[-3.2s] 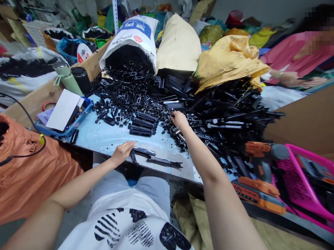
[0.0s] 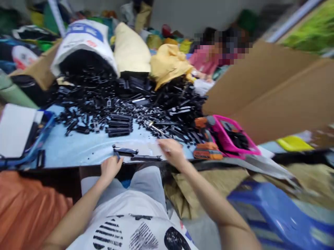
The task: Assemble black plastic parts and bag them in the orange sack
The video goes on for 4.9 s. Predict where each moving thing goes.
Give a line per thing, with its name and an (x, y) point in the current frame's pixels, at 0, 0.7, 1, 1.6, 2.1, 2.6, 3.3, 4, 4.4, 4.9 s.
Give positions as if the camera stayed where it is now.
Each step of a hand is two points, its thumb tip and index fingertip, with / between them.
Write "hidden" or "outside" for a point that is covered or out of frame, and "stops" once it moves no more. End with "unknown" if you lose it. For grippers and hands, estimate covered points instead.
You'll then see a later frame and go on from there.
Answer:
black plastic housing with lever: (126, 151) (120, 154) (121, 154) (128, 151) (131, 150) (131, 165) (127, 145) (121, 141) stops
long black plastic strip: (146, 158) (146, 158) (146, 158) (143, 152) (144, 149) (145, 162) hidden hidden hidden hidden
black plastic housing: hidden hidden hidden hidden hidden hidden (136, 100) (135, 101) (145, 136) (150, 131)
short black plastic lever: hidden hidden hidden hidden hidden hidden hidden hidden (106, 129) (121, 147)
left hand: (123, 157)/(118, 164) (123, 156)/(121, 161) (121, 156)/(119, 161) (138, 155)/(137, 145) (132, 151)/(131, 147) (131, 155)/(125, 159) (129, 148)/(130, 142) (92, 118)/(88, 118) (107, 129)/(107, 130) (119, 152)/(119, 150)
right hand: (151, 148)/(148, 144) (120, 152)/(114, 146) (117, 152)/(114, 147) (142, 155)/(140, 146) (144, 152)/(150, 148) (150, 167)/(154, 157) (137, 102)/(137, 100) (136, 106)/(137, 107) (150, 140)/(149, 138) (154, 131)/(151, 132)

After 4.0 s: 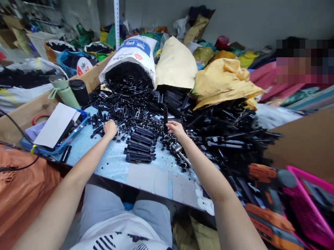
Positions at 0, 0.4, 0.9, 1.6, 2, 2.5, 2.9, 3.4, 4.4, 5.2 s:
black plastic housing: (165, 118) (167, 163) (175, 159) (167, 164) (167, 164) (167, 164) (167, 164) (167, 164) (165, 160) (162, 166)
short black plastic lever: hidden (126, 142) (136, 167) (130, 173) (129, 172) (130, 173) (129, 173) (133, 174) (142, 172) (145, 167)
left hand: (117, 125)/(114, 123) (127, 143)/(127, 143) (132, 172)/(133, 169) (134, 174)/(133, 172) (131, 174)/(132, 174) (133, 175)/(133, 172) (131, 173)/(133, 173) (134, 175)/(135, 169) (137, 174)/(142, 172) (145, 168)/(148, 163)
right hand: (166, 124)/(166, 125) (172, 171)/(171, 167) (180, 161)/(175, 160) (135, 175)/(136, 173) (134, 173)/(134, 175) (135, 172)/(137, 173) (135, 176)/(135, 175) (139, 178)/(137, 170) (163, 163)/(166, 155) (160, 172)/(161, 164)

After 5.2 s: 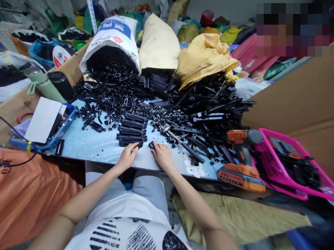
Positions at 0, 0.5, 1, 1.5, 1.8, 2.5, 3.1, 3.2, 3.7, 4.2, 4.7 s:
black plastic housing: (153, 145) (146, 148) (147, 145) (145, 143) (143, 145) (140, 155) (130, 152) (130, 152) (130, 153) (133, 155) (138, 156)
long black plastic strip: (208, 119) (208, 119) (208, 119) (208, 119) (208, 119) (214, 117) (176, 135) (163, 141) (152, 163) (154, 158) (160, 158)
left hand: (137, 148)/(140, 144) (138, 152)/(141, 145) (136, 149)/(141, 143) (138, 145)/(140, 136) (138, 145)/(142, 137) (137, 155)/(145, 153) (149, 144)/(150, 137) (148, 142)/(150, 144) (147, 158)/(147, 151) (146, 163)/(143, 151) (155, 159)/(155, 148)
right hand: (151, 151)/(153, 143) (142, 154)/(140, 141) (143, 150)/(141, 139) (143, 146)/(142, 134) (141, 149)/(142, 135) (206, 118)/(204, 118) (176, 134)/(170, 131) (162, 144)/(155, 144) (153, 166)/(155, 163) (152, 161)/(154, 158) (156, 163)/(158, 159)

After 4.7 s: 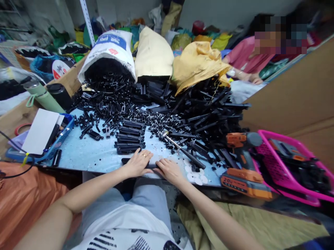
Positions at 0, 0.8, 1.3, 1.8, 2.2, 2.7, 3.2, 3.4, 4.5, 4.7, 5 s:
black plastic housing: (136, 162) (139, 159) (139, 161) (139, 160) (141, 162) (134, 163) (133, 165) (145, 164) (141, 243) (147, 212) (141, 194)
long black plastic strip: (153, 167) (157, 177) (157, 177) (157, 177) (157, 177) (157, 177) (157, 177) (154, 174) outside hidden (150, 238)
left hand: (153, 166)/(153, 153) (126, 152)/(127, 151) (126, 157)/(128, 161) (128, 159)/(131, 156) (132, 162)/(134, 154) (133, 168)/(129, 172) (133, 167)/(131, 170) (143, 172)/(141, 161) (124, 241)/(138, 231) (128, 227)/(149, 201) (126, 212)/(146, 182)
right hand: (154, 169)/(157, 165) (165, 123)/(166, 123) (158, 145)/(157, 142) (154, 159)/(152, 161) (151, 163)/(148, 154) (127, 163)/(124, 157) (134, 168)/(130, 159) (153, 169)/(150, 160) outside/(156, 232) (162, 196)/(148, 175) (144, 172)/(141, 158)

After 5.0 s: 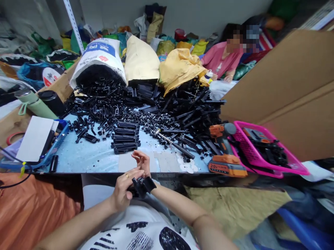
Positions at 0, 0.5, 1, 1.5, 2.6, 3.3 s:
black plastic housing: (141, 186) (139, 178) (134, 157) (130, 159) stops
long black plastic strip: (149, 184) (142, 187) hidden hidden hidden hidden
left hand: (129, 198)/(144, 173) (138, 198)/(140, 173) (135, 166)/(134, 152) (107, 156)/(98, 149) (110, 153)/(99, 145) (138, 161)/(132, 149)
right hand: (141, 166)/(138, 154) (165, 157)/(166, 148) (166, 159)/(167, 154) (167, 159)/(170, 153) (170, 158)/(169, 158) (171, 158)/(170, 159)

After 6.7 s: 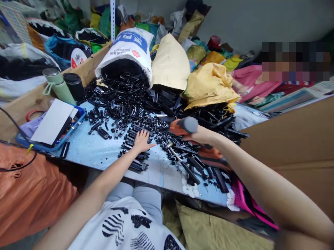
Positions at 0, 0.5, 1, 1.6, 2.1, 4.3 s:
orange cordless drill: hidden (151, 114) (145, 116) (141, 128) (134, 142) (169, 135)
left hand: (155, 144)/(148, 133) (155, 144)/(148, 132) (155, 144)/(148, 132) (151, 161)/(142, 146) (150, 161)/(142, 147) (142, 143)/(142, 135)

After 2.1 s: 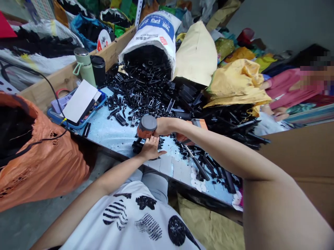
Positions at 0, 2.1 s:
orange cordless drill: (164, 128) (193, 128)
left hand: (167, 152)/(159, 137) (159, 134)/(159, 126)
right hand: (156, 138)/(156, 137) (182, 131)/(180, 128)

